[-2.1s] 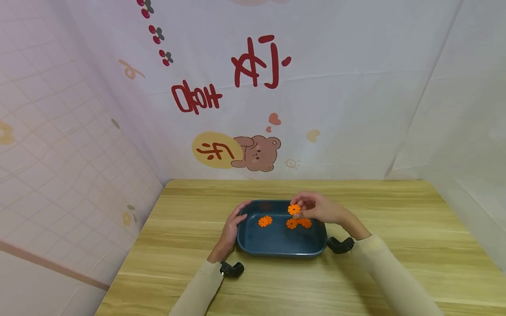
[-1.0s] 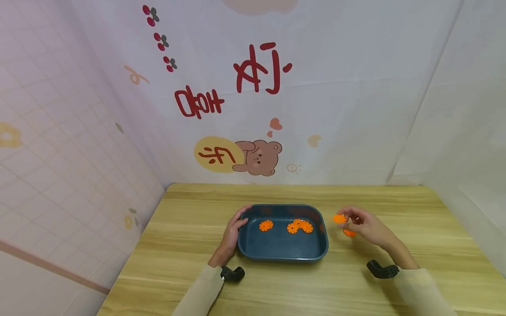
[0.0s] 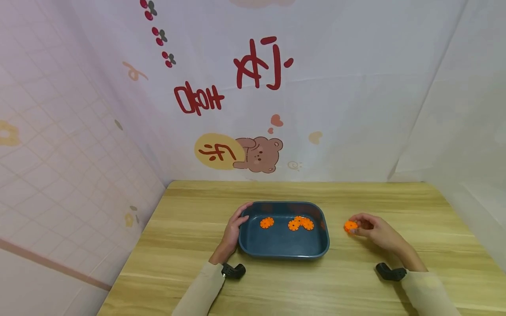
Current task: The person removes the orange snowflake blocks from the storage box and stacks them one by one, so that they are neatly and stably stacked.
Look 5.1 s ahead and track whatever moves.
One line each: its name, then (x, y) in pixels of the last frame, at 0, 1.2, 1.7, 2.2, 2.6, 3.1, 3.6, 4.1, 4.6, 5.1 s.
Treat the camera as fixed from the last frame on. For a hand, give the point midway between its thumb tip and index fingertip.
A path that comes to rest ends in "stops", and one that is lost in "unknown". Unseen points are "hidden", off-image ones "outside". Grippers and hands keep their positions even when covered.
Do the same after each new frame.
right hand: (353, 229) (352, 228) (352, 229) (337, 213) (305, 209) (270, 218) (264, 224) (266, 226) stops

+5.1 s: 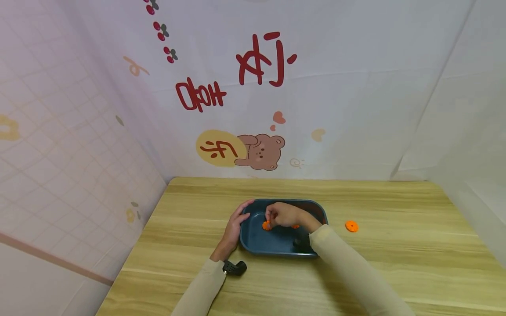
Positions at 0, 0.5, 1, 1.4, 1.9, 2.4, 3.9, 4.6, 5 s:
orange snowflake block: (267, 226) (275, 215) (288, 210) (298, 208) (316, 208) (336, 213) (351, 223) stops
right hand: (269, 226) (273, 217) (286, 213) (297, 214) (316, 213) (337, 217) (352, 227) stops

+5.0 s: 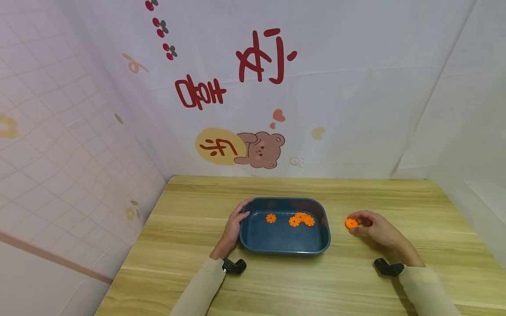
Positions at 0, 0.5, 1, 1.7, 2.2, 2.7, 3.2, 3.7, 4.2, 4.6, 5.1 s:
orange snowflake block: (270, 218) (270, 218) (270, 218) (270, 218) (270, 218) (270, 218) (272, 221) (276, 227) (278, 223) (284, 213) (296, 208)
right hand: (352, 227) (352, 224) (341, 208) (289, 201) (273, 214) (272, 219) (273, 223) (277, 228) (278, 223) (283, 214) (296, 211)

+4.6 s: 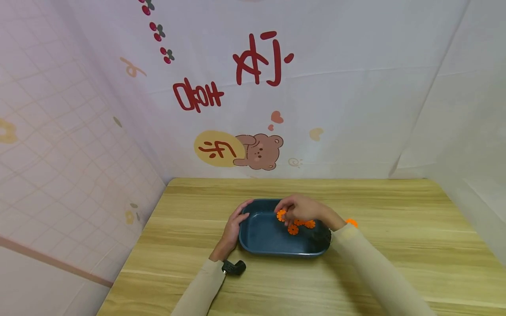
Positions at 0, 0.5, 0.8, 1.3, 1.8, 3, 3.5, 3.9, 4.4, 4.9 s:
orange snowflake block: (282, 215) (294, 210) (304, 206) (329, 205) (347, 210) (349, 221) stops
right hand: (281, 216) (295, 213) (304, 210) (331, 209) (348, 215) (351, 226) (351, 227) (354, 220) (342, 208) (309, 209)

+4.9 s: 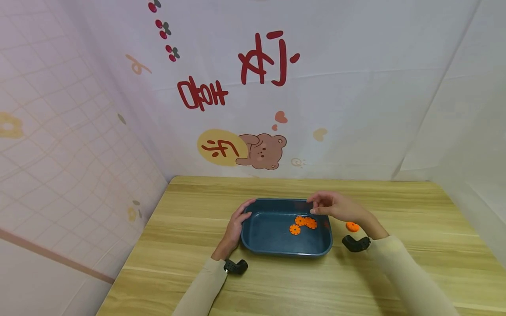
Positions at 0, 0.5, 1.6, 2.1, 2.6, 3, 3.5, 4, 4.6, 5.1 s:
orange snowflake block: (295, 229) (295, 229) (294, 229) (294, 230) (292, 225) (295, 216) (304, 210) (317, 208) (337, 207) (350, 216)
right hand: (311, 210) (294, 221) (294, 230) (295, 232) (293, 227) (292, 218) (302, 213) (315, 211) (337, 211) (351, 219)

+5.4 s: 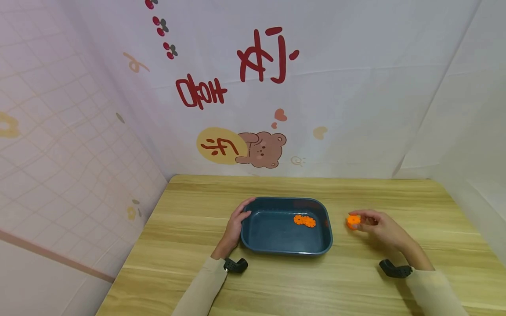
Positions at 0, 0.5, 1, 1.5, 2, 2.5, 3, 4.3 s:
right hand: (355, 222) (355, 225) (354, 226) (354, 226) (353, 226) (355, 218) (331, 200) (305, 210)

